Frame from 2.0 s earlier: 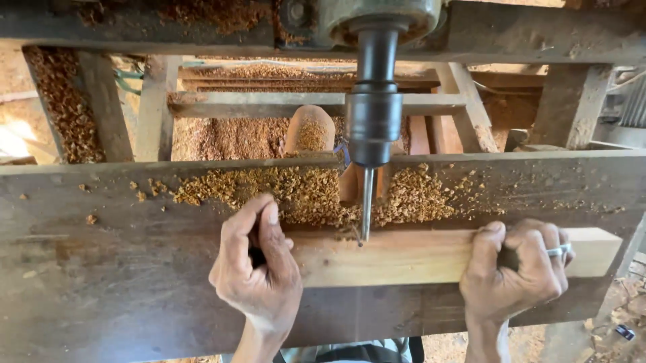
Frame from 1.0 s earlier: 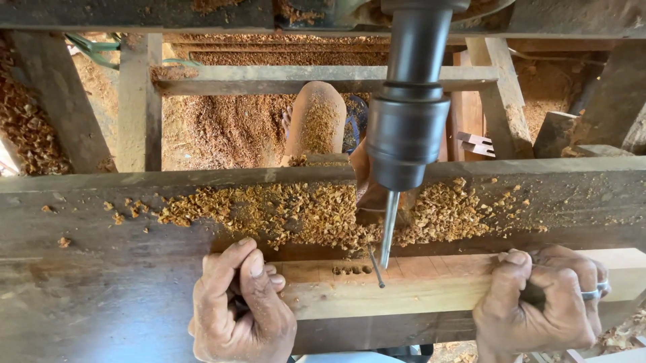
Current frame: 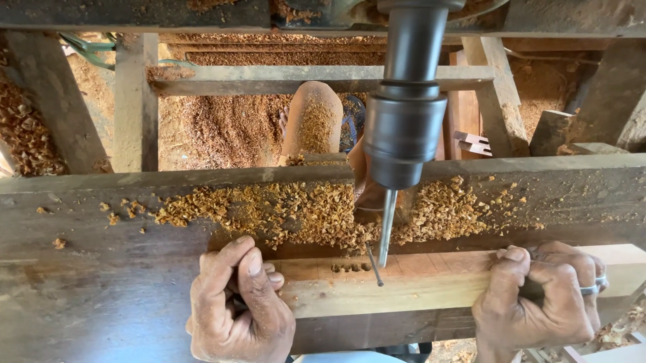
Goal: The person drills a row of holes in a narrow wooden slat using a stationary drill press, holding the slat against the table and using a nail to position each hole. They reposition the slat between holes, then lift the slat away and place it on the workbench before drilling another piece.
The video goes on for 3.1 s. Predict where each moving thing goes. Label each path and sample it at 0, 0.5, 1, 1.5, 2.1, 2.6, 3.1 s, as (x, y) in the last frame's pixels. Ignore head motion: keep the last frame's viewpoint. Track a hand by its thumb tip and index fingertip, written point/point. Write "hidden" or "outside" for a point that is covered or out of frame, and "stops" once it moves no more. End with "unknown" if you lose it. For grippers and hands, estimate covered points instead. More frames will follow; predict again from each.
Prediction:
narrow light wooden slat: (437, 279) (437, 277) (436, 271) (432, 268) (431, 264) (438, 274) (444, 300)
left hand: (249, 252)/(241, 243) (253, 252)/(243, 243) (253, 250)/(245, 237) (248, 245)/(245, 233) (247, 238)/(239, 227) (245, 242)/(234, 230) (249, 258)/(244, 247)
right hand: (527, 262)/(512, 278) (527, 259)/(513, 278) (533, 264)/(515, 286) (533, 260)/(514, 284) (535, 263)/(520, 283) (538, 253)/(523, 275) (517, 269)/(508, 296)

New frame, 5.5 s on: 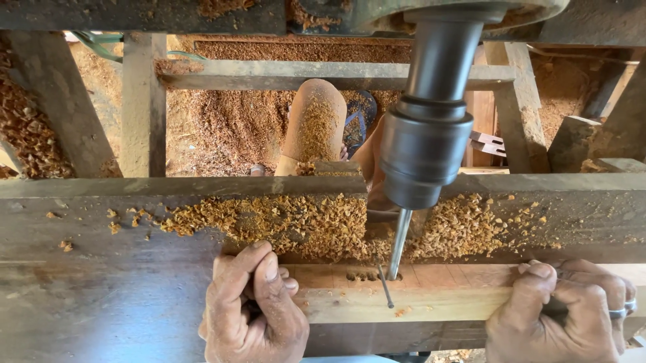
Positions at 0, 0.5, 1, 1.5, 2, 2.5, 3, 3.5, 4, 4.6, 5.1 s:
narrow light wooden slat: (452, 292) (449, 287) (449, 285) (449, 287) (450, 321) (444, 302) (446, 297) (443, 294) (443, 302) (448, 309) (450, 304)
left hand: (265, 257)/(255, 245) (264, 257)/(257, 244) (261, 256)/(253, 242) (260, 242)/(257, 230) (252, 284)/(241, 272) (256, 268)/(248, 259) (254, 260)/(248, 252) (253, 257)/(242, 246) (251, 256)/(245, 246) (267, 272)/(257, 260) (267, 265)/(259, 254)
right hand: (552, 334)/(541, 358) (547, 283)/(536, 307) (546, 278)/(534, 304) (554, 255)/(540, 289) (542, 294)/(526, 323) (545, 287)/(527, 313) (547, 294)/(526, 309) (548, 286)/(529, 311) (543, 268)/(530, 301) (543, 291)/(524, 322) (547, 284)/(529, 315)

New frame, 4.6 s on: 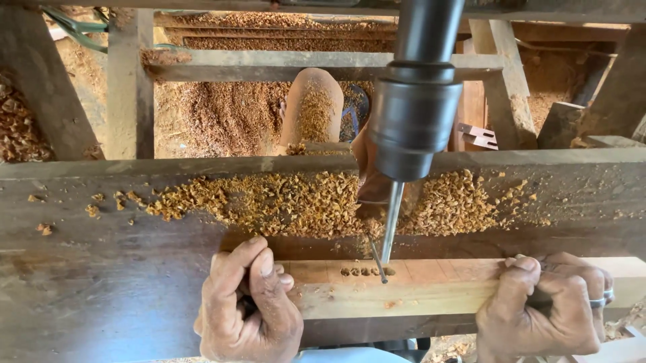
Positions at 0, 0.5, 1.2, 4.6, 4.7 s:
narrow light wooden slat: (445, 286) (446, 280) (448, 277) (468, 282) (467, 279)
left hand: (263, 253)/(252, 241) (262, 245)/(254, 235) (263, 239)/(254, 230) (281, 239)/(277, 225) (279, 238)/(276, 224)
right hand: (537, 269)/(520, 300) (542, 262)/(525, 293) (545, 257)/(527, 290) unknown

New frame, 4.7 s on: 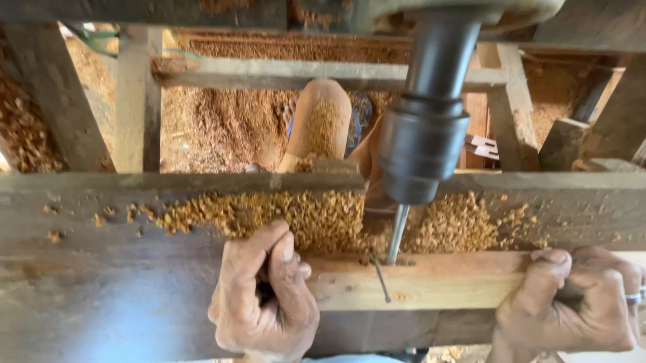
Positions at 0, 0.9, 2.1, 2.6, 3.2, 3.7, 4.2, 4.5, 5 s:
narrow light wooden slat: (464, 280) (461, 275) (462, 285) (461, 285) (465, 296) (463, 292) (464, 288) (465, 286) (422, 281)
left hand: (277, 236)/(273, 222) (270, 230)/(267, 217) (288, 246)/(283, 231) (286, 247)/(283, 234) (289, 246)/(283, 234) (288, 245)/(283, 234) (290, 242)/(283, 231) (295, 236)/(287, 225) (253, 247)/(244, 244)
right hand: (555, 321)/(544, 348) (552, 258)/(535, 285) unknown

